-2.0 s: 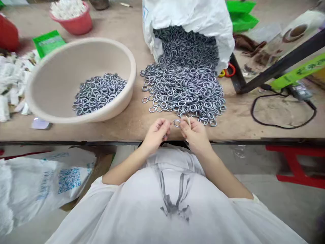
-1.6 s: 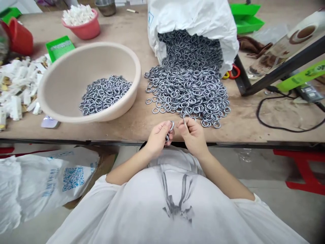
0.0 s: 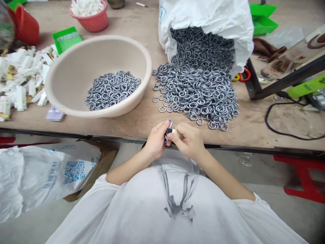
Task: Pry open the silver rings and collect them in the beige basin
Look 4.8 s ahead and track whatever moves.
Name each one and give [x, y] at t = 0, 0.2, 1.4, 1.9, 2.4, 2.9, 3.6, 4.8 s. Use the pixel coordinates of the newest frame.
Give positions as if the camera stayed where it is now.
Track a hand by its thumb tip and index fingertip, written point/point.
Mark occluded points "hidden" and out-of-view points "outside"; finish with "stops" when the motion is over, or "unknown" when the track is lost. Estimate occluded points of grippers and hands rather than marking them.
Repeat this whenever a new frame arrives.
small knife with cream handle: [173, 131] [173, 128] [172, 121] [174, 120] [174, 116] [179, 111] [174, 127] [184, 111]
bunch of silver rings: [166, 138] [166, 137] [162, 134] [163, 138] [160, 143] [153, 132] [163, 137] [157, 133]
silver ring: hidden hidden [164, 121] [168, 128] [166, 133] hidden hidden hidden
silver ring: hidden hidden hidden hidden hidden [169, 116] [169, 124] hidden
left hand: [172, 120]/[168, 130] [172, 120]/[168, 130] [164, 117]/[164, 125] [168, 120]/[166, 132] [168, 124]/[164, 136] [156, 115]/[157, 123] [172, 119]/[167, 128] [164, 115]/[159, 124]
right hand: [167, 134]/[176, 141] [170, 129]/[177, 137] [163, 121]/[166, 127] [172, 122]/[173, 126] [173, 117]/[173, 126] [169, 112]/[174, 120] [172, 128]/[175, 133] [178, 109]/[179, 119]

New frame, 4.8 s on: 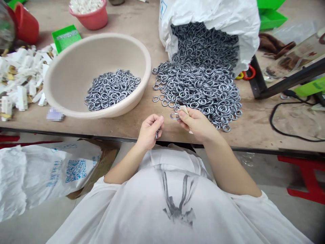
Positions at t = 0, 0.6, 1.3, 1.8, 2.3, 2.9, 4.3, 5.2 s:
small knife with cream handle: [184, 111] [181, 120] [180, 115] [169, 102] [179, 123] [177, 115] [175, 126] [180, 119]
bunch of silver rings: [157, 134] [165, 136] [163, 139] [149, 131] [164, 133] [163, 141] [165, 137] [101, 73]
silver ring: [174, 116] [170, 122] [171, 126] hidden hidden hidden hidden hidden
silver ring: hidden hidden hidden hidden [169, 122] [169, 131] hidden hidden
left hand: [164, 116]/[159, 125] [174, 120]/[170, 128] [174, 125]/[168, 134] [154, 122]/[156, 122] [171, 119]/[166, 126] [172, 124]/[167, 133] [172, 118]/[170, 129] [109, 72]/[106, 61]
right hand: [178, 109]/[180, 120] [173, 123]/[173, 123] [181, 116]/[182, 125] [170, 105]/[172, 106] [172, 119]/[173, 125] [175, 116]/[180, 127] [175, 126]/[177, 130] [175, 121]/[179, 117]

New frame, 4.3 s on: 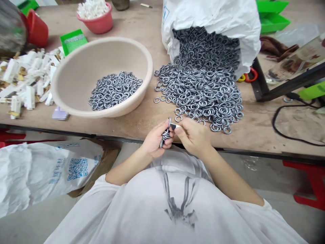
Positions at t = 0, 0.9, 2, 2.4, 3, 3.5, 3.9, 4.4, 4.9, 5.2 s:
small knife with cream handle: [175, 127] [181, 120] [185, 123] [177, 127] [190, 111] [178, 110] [177, 122] [174, 126] [182, 111] [181, 109]
bunch of silver rings: [165, 137] [105, 75] hidden hidden hidden hidden hidden hidden hidden hidden
bunch of silver rings: hidden hidden hidden hidden hidden hidden hidden [166, 132] [166, 131] [159, 125]
silver ring: hidden [176, 118] [179, 124] [173, 121] [172, 128] hidden hidden hidden hidden hidden
left hand: [172, 119]/[170, 129] [112, 73]/[110, 64] [181, 124]/[175, 132] [173, 116]/[168, 132] [174, 121]/[167, 136] [162, 117]/[163, 116] [172, 116]/[171, 128] [172, 117]/[166, 132] [172, 123]/[169, 136] [161, 119]/[165, 119]
right hand: [175, 126]/[178, 131] [176, 122]/[180, 119] [173, 129]/[175, 121] [176, 130]/[179, 134] [188, 109]/[186, 119] [175, 113]/[175, 117] [168, 123]/[172, 118] [172, 128]/[176, 135] [178, 112]/[181, 114] [180, 112]/[182, 112]

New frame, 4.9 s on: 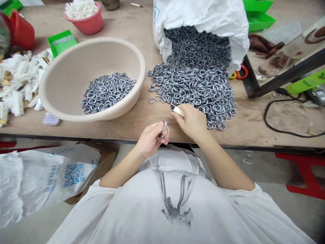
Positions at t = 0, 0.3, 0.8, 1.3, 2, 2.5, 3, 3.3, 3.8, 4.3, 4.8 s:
small knife with cream handle: [177, 110] [176, 109] [175, 116] [169, 126] [165, 127] [178, 111] [173, 116] [173, 115] [173, 118] [170, 127] [168, 131]
bunch of silver rings: [162, 132] [155, 126] [162, 132] [162, 134] [157, 131] [161, 130] [162, 132] [162, 133] [164, 135] [161, 137] [161, 138]
silver ring: hidden hidden [167, 124] [165, 121] [160, 121] hidden hidden hidden hidden hidden hidden
left hand: [167, 124]/[165, 137] [157, 120]/[160, 120] [169, 119]/[166, 129] [167, 119]/[163, 130] [162, 117]/[159, 130] [165, 126]/[168, 125] [168, 122]/[167, 128] [169, 119]/[166, 130] [171, 123]/[169, 135] [166, 119]/[161, 133] [168, 122]/[161, 136]
right hand: [173, 112]/[177, 114] [176, 112]/[177, 111] [168, 116]/[169, 125] [166, 129]/[172, 135] [162, 130]/[170, 134] [174, 114]/[178, 112] [168, 120]/[173, 128] [166, 116]/[168, 126] [166, 120]/[164, 125] [168, 128]/[168, 131] [169, 129]/[175, 138]

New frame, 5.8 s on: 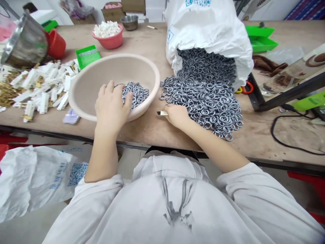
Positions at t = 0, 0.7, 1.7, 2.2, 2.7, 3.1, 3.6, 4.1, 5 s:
small knife with cream handle: [162, 113] [185, 129] [187, 118] [188, 107] [187, 121] [184, 121] [184, 124] [178, 132] [185, 128]
silver ring: hidden [177, 128] [175, 133] [167, 128] hidden hidden hidden hidden hidden
silver ring: hidden hidden hidden hidden [177, 120] [171, 123] [178, 127] [173, 130] [171, 127]
left hand: [133, 92]/[128, 88] [178, 121]/[175, 133] [177, 123]/[174, 137] [169, 120]/[169, 123] unknown
right hand: [164, 114]/[164, 112] [176, 130]/[177, 131] [183, 118]/[187, 125] [186, 108]/[188, 111] [178, 119]/[179, 126] [179, 121]/[180, 125] [176, 127]/[175, 126] [176, 135]/[181, 140] [181, 131]/[183, 136]

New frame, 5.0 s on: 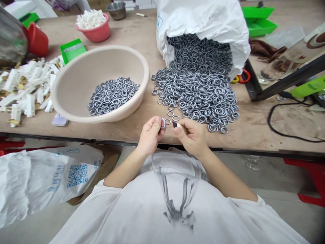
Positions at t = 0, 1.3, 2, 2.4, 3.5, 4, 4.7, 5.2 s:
small knife with cream handle: [177, 125] [166, 122] [178, 117] [171, 130] [175, 114] [176, 118] [172, 126] [170, 127]
bunch of silver rings: hidden [143, 126] [162, 136] [164, 136] [155, 133] [163, 136] [161, 139] [163, 140]
silver ring: hidden hidden hidden [176, 118] hidden [165, 119] [166, 125] [163, 125]
left hand: [163, 116]/[162, 128] [146, 119]/[148, 118] [171, 122]/[166, 132] [172, 126]/[165, 134] [164, 124]/[160, 124] [165, 120]/[165, 124] [167, 123]/[166, 132] [163, 121]/[164, 133]
right hand: [173, 128]/[176, 133] [167, 123]/[167, 123] [173, 118]/[172, 126] [170, 129]/[176, 136] [172, 117]/[175, 112] [168, 116]/[169, 123] [164, 130]/[163, 125] [162, 132]/[162, 126]

